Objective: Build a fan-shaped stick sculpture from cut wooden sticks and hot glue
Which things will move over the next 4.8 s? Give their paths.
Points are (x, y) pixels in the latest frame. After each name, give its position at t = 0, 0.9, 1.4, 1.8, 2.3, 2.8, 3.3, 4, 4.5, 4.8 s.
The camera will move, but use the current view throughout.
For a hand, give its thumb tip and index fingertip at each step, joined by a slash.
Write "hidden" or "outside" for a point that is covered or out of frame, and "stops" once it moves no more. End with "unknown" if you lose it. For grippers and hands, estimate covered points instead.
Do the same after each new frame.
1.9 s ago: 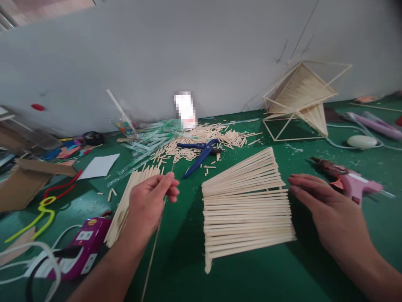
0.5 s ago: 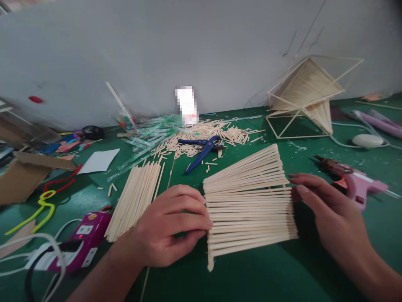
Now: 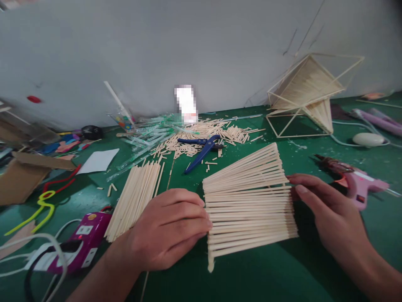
small twisted fan stick sculpture: (249, 203) (248, 203) (246, 201) (255, 184) (234, 99) (233, 105) (232, 103) stops
left hand: (200, 231)/(216, 230) (202, 231)/(215, 228) (183, 212)/(188, 219) (184, 192)/(185, 194) (182, 189)/(189, 181) (174, 197)/(188, 186) (173, 198)/(187, 191) (173, 195)/(185, 180) (178, 179)/(183, 177) (156, 169)/(158, 177)
right hand: (296, 186)/(291, 181) (285, 191)/(280, 186) (283, 190)/(275, 184) (296, 164)/(287, 163) (249, 88)/(249, 90) (245, 98)/(248, 98) (242, 99)/(247, 92) (273, 204)/(262, 186) (272, 203)/(263, 191) (259, 221)/(245, 213)

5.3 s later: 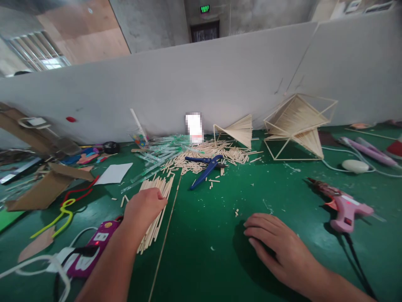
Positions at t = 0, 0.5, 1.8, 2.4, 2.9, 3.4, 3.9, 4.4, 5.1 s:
small twisted fan stick sculpture: (237, 133) (237, 133) (237, 133) (237, 133) (237, 133) (235, 131) (234, 129) (233, 134) (242, 167)
long wooden stick: hidden hidden (197, 190) (199, 190) (177, 186) (184, 192) (186, 193) (181, 192) (193, 192)
left hand: (162, 200)/(161, 203) (170, 192)/(172, 176) (208, 202)/(205, 188) (206, 199)/(204, 188) (184, 187)/(160, 168) (189, 192)/(169, 170) (190, 194)/(176, 174) (186, 193)/(172, 174) (187, 190)/(158, 167)
right hand: (257, 241)/(244, 236) (259, 238)/(246, 229) (214, 208)/(208, 208) (221, 207)/(218, 209) (233, 162)/(235, 158) (245, 142)/(250, 141) (247, 134)/(247, 134) (266, 148)/(263, 145) (288, 188)/(282, 187)

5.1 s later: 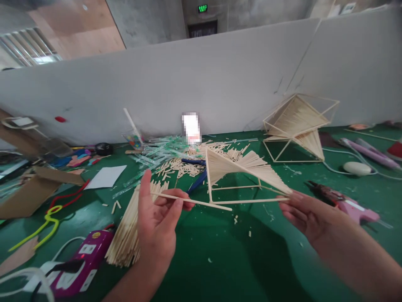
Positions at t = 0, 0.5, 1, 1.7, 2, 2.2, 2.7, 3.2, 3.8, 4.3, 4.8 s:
small twisted fan stick sculpture: (242, 172) (243, 170) (246, 171) (237, 146) (231, 153) (232, 157) (247, 176) (247, 178) stops
long wooden stick: (188, 200) (213, 209) (237, 208) (221, 199) (218, 203) (217, 204) (185, 193) (215, 193) (249, 188) (248, 186) (260, 192)
left hand: (182, 199)/(149, 173) (201, 211)/(204, 205) (224, 212)/(230, 204) (207, 202)/(210, 196) (202, 206)/(206, 200) (200, 206)/(204, 200) (175, 193)/(155, 173) (204, 195)/(202, 195) (231, 184)/(188, 152) (209, 182)/(206, 172) (206, 191)/(213, 186)
right hand: (291, 195)/(285, 192) (295, 205)/(284, 190) (293, 215)/(286, 202) (268, 144)/(271, 128) (237, 130)/(235, 123) (245, 131)/(237, 128) (299, 194)/(294, 189) (304, 201)/(302, 191) (305, 206)/(307, 191) (306, 200)/(306, 194) (307, 202)/(306, 193)

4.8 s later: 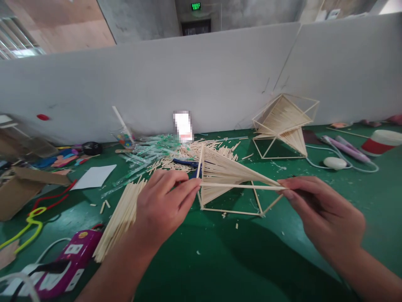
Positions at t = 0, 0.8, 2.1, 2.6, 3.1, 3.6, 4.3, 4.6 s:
long wooden stick: (242, 186) (144, 191) (232, 183) (239, 185) (242, 184) stops
left hand: (192, 187)/(199, 182) (166, 180)/(171, 175) (196, 181)/(196, 176) (187, 184)/(192, 180) (189, 185)/(196, 179) stops

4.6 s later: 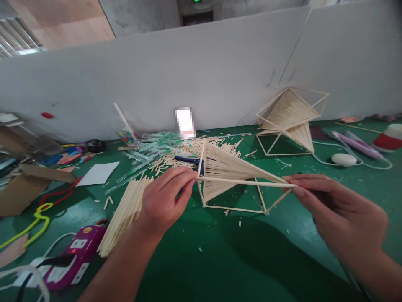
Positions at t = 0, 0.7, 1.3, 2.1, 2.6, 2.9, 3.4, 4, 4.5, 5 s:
small twisted fan stick sculpture: (236, 170) (236, 171) (239, 162) (238, 138) stops
long wooden stick: (246, 182) (244, 181) (210, 166) (239, 200) (236, 198) (236, 204) (241, 204) (238, 205) (243, 201) (231, 205)
blue hand cutter: (194, 163) (194, 163) (194, 163) (194, 163) (194, 163) (194, 163) (194, 163) (198, 169) (172, 178) (209, 206)
left hand: (190, 181)/(197, 176) (187, 183)/(194, 179) (147, 185)/(154, 180) (178, 204)/(187, 199) (199, 204)/(204, 203) (201, 206)/(205, 209) (203, 201)/(204, 192) (200, 184)/(194, 158) (167, 195)/(167, 176) (196, 222)/(203, 192)
right hand: (295, 192)/(294, 186) (288, 191)/(285, 172) (300, 163)/(283, 164) (269, 125)/(267, 128) (209, 206)/(204, 195) (209, 208)/(206, 205) (213, 206)/(215, 211) (213, 207)/(214, 214) (220, 202)/(216, 202) (230, 207)/(223, 208)

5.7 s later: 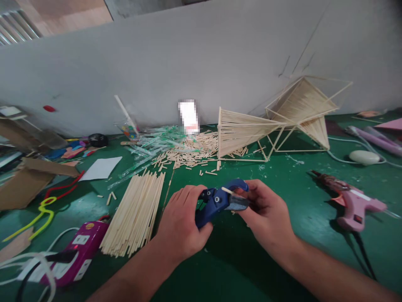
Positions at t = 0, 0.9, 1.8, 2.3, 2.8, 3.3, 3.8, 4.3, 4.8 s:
long wooden stick: (240, 197) (240, 200) (235, 198) (233, 198) (232, 195) (232, 199) (232, 201) (233, 196) (233, 200)
left hand: (204, 218)/(210, 193) (208, 222)/(210, 201) (207, 218)/(207, 204) (204, 218)/(207, 200) (205, 218)/(207, 199) (202, 217)/(205, 197) (201, 220)/(203, 205) (205, 217)/(206, 202) (201, 218)/(204, 198)
right hand: (234, 201)/(235, 195) (241, 207)/(250, 210) (239, 203)/(238, 200) (236, 204)/(245, 208) (235, 197)/(245, 205) (234, 196)/(241, 210) (236, 199)/(243, 212) (238, 202)/(241, 215) (233, 204)/(245, 224)

